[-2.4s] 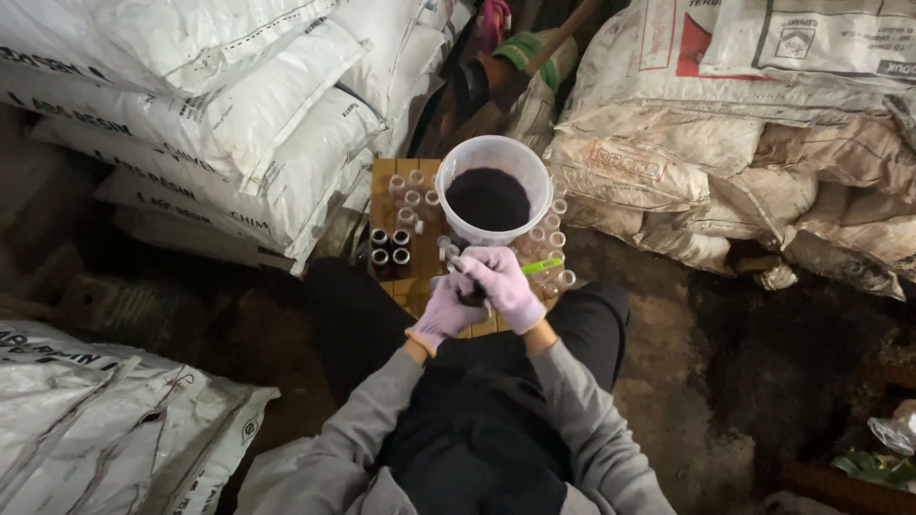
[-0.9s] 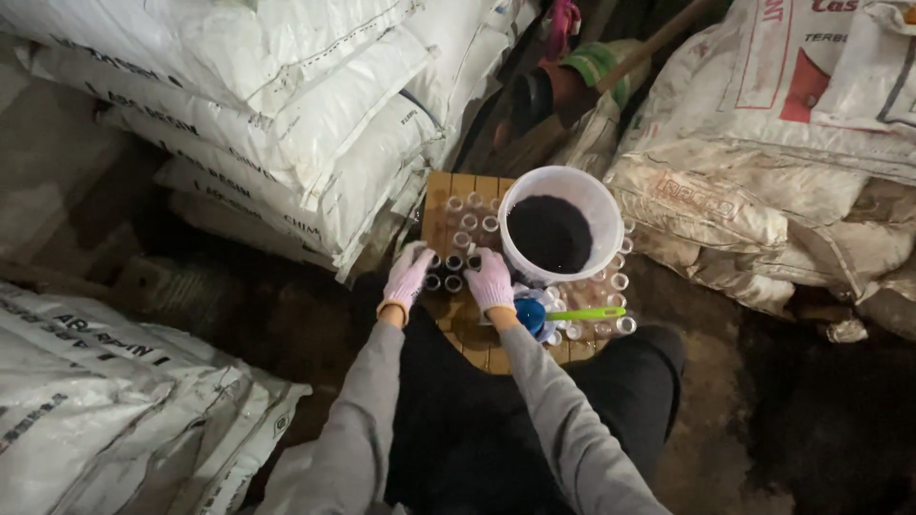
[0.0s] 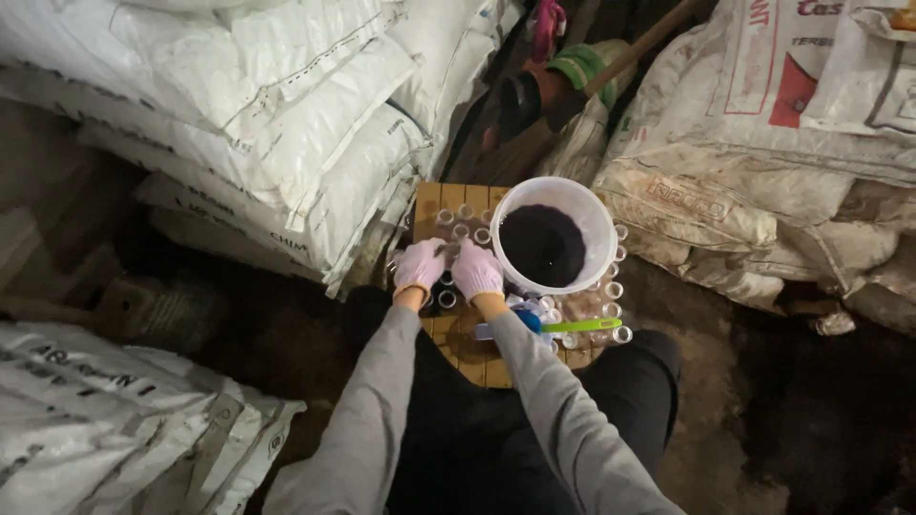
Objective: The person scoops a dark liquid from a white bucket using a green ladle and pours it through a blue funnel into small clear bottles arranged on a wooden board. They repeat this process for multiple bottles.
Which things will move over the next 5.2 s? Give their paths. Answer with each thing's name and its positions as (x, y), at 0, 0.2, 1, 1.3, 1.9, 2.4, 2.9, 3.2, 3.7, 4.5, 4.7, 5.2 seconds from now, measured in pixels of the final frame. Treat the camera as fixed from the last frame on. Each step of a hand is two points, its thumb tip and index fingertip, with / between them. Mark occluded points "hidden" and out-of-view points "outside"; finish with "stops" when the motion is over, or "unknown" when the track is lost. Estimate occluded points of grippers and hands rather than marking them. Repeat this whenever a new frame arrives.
blue funnel: (527, 322) (527, 322) (527, 322) (520, 324) (560, 305) (526, 315) (501, 306) (491, 306) (496, 308) (490, 308) stops
green ladle: (575, 326) (575, 326) (575, 326) (575, 326) (575, 326) (575, 326) (575, 326) (575, 326) (565, 341) (579, 364) (569, 353) (584, 363)
small clear bottle: (444, 253) (445, 253) (499, 307) (507, 354) (524, 352) (517, 356) hidden hidden hidden hidden hidden hidden
left hand: (446, 250)/(449, 247) (442, 256)/(446, 248) (518, 307)/(503, 276) (521, 353)/(507, 324) (539, 347)/(515, 314) (519, 350)/(517, 324) (517, 341)/(505, 321) (512, 340)/(503, 323) (511, 345)/(501, 321) (498, 342)/(493, 320) (511, 345)/(500, 328) (510, 341)/(500, 322)
right hand: (461, 256)/(466, 257) (456, 251)/(460, 253) (531, 308)/(521, 289) (520, 361)/(512, 347) (562, 344)/(566, 328) (544, 374)/(544, 352) (605, 342)/(636, 332) (593, 334)/(595, 318) (572, 338)/(570, 332) (560, 357)/(562, 346) (565, 350)/(562, 343) (573, 363)/(571, 352)

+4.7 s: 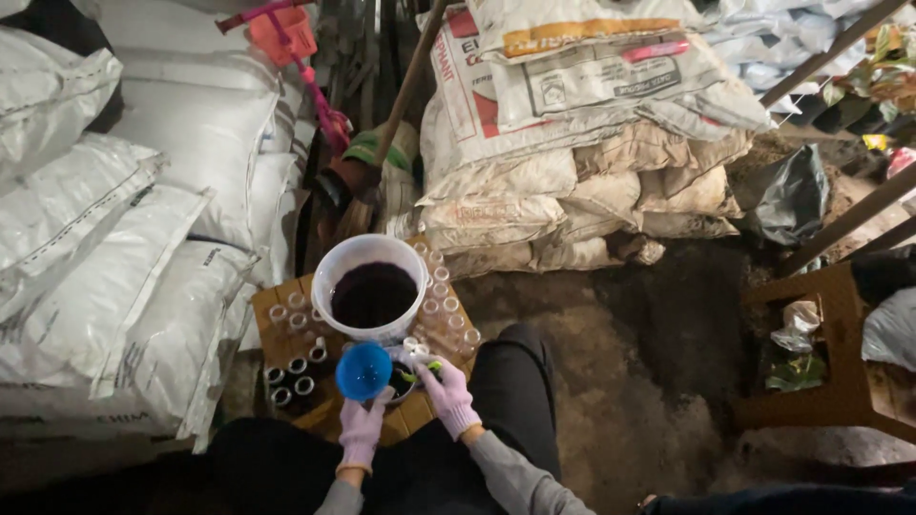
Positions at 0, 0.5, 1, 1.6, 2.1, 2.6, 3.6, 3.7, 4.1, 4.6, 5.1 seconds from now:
green ladle: (418, 369) (413, 368) (408, 372) (420, 365) (412, 368) (413, 373) (414, 365) (410, 366) (415, 369) (424, 362) (445, 336)
left hand: (388, 393)/(375, 384) (384, 389)/(372, 378) (385, 389)/(369, 377) (384, 393)/(376, 384) (371, 392)/(361, 380) (384, 393)/(368, 382) (369, 389)/(367, 373) (348, 381)/(365, 369) (387, 390)/(373, 379) (386, 387)/(370, 375) (394, 375)/(371, 374)
right hand: (419, 369)/(416, 366) (414, 374)/(408, 367) (404, 383)/(403, 374) (444, 353)/(433, 353) (419, 373)/(412, 365) (415, 377)/(409, 371) (419, 373)/(412, 365) (412, 379)/(407, 369) (417, 371)/(413, 365) (442, 359)/(432, 353) (489, 316)/(478, 320)

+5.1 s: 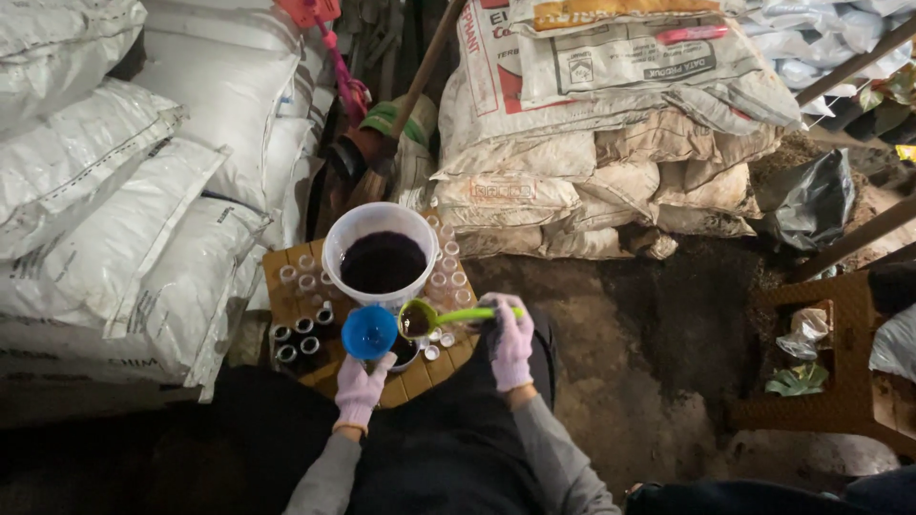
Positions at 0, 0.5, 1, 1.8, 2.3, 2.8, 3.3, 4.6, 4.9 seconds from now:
blue funnel: (369, 332) (375, 324) (380, 314) (376, 315) (363, 326) (389, 317) (363, 332) stops
green ladle: (458, 315) (470, 277) (455, 269) (412, 317) (413, 328) (451, 314) (445, 337) (401, 355) (415, 344)
left hand: (398, 351)/(375, 348) (400, 354)/(388, 355) (405, 341)/(386, 337) (397, 340)/(374, 328) (388, 355)/(374, 338) (390, 363)/(372, 333) (387, 362)/(378, 345) (386, 357)/(364, 346) (384, 354)/(364, 347)
right hand: (500, 301)/(488, 304) (534, 263)/(523, 269) (518, 259)/(507, 266) (448, 339)/(431, 333) (471, 338)/(454, 331) (500, 336)/(483, 324) (475, 341)/(462, 333) (401, 372)/(394, 361) (421, 338)/(414, 333)

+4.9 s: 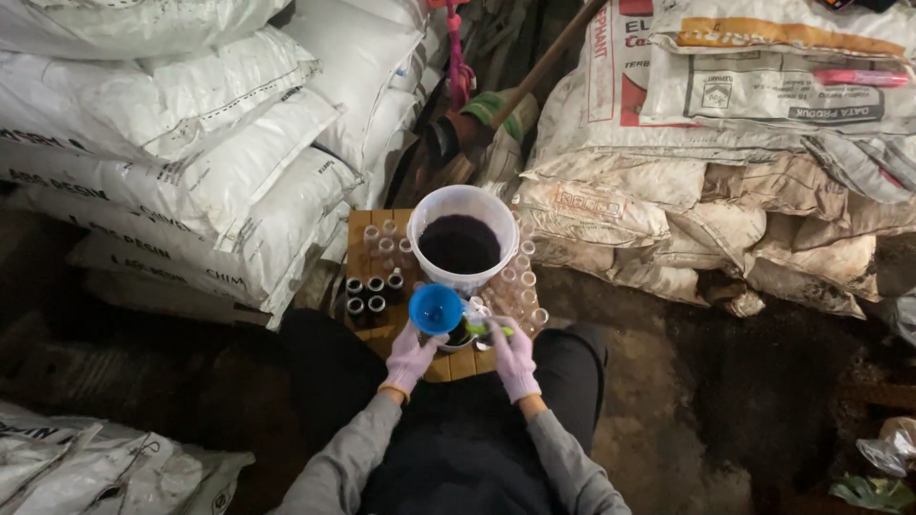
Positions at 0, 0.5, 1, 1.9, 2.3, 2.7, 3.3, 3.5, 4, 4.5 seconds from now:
blue funnel: (435, 309) (439, 309) (446, 302) (454, 284) (448, 283) (443, 287) (440, 291) stops
green ladle: (482, 329) (507, 318) (559, 287) (517, 283) (511, 288) (537, 286) (475, 320) (472, 321) (489, 313) (500, 306)
left hand: (449, 331)/(430, 319) (449, 332)/(436, 322) (456, 331)/(440, 319) (464, 320)/(447, 309) (459, 317)/(444, 309) (454, 316)/(439, 308) (452, 316)/(431, 306) stops
right hand: (490, 325)/(483, 319) (545, 317)/(538, 316) (622, 288)/(616, 291) (563, 309)/(548, 298) (559, 320)/(543, 307) (572, 296)/(562, 290) (475, 327)/(473, 318) (474, 324)/(473, 316) (515, 309)/(506, 306) (539, 298)/(530, 298)

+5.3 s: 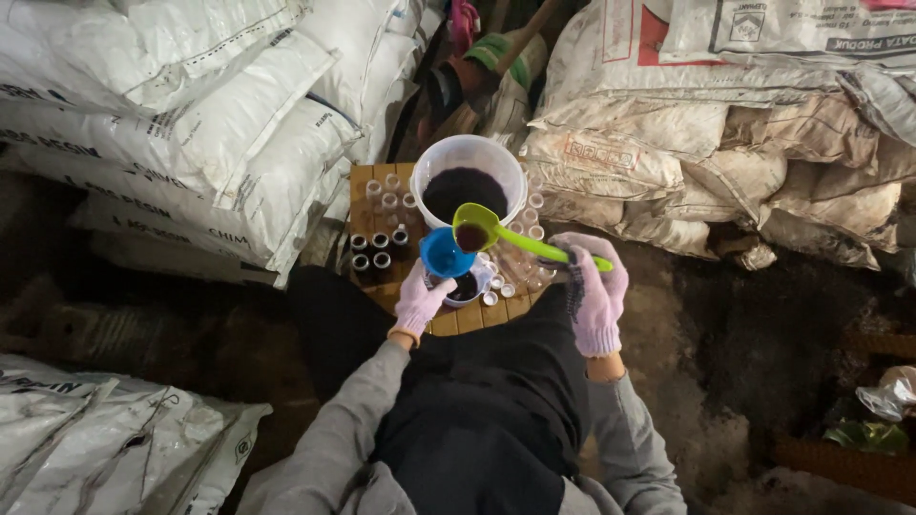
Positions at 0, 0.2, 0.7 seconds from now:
green ladle: (525, 242) (517, 249) (501, 259)
right hand: (571, 241)/(561, 240) (555, 258)/(543, 253) (542, 286)/(528, 277)

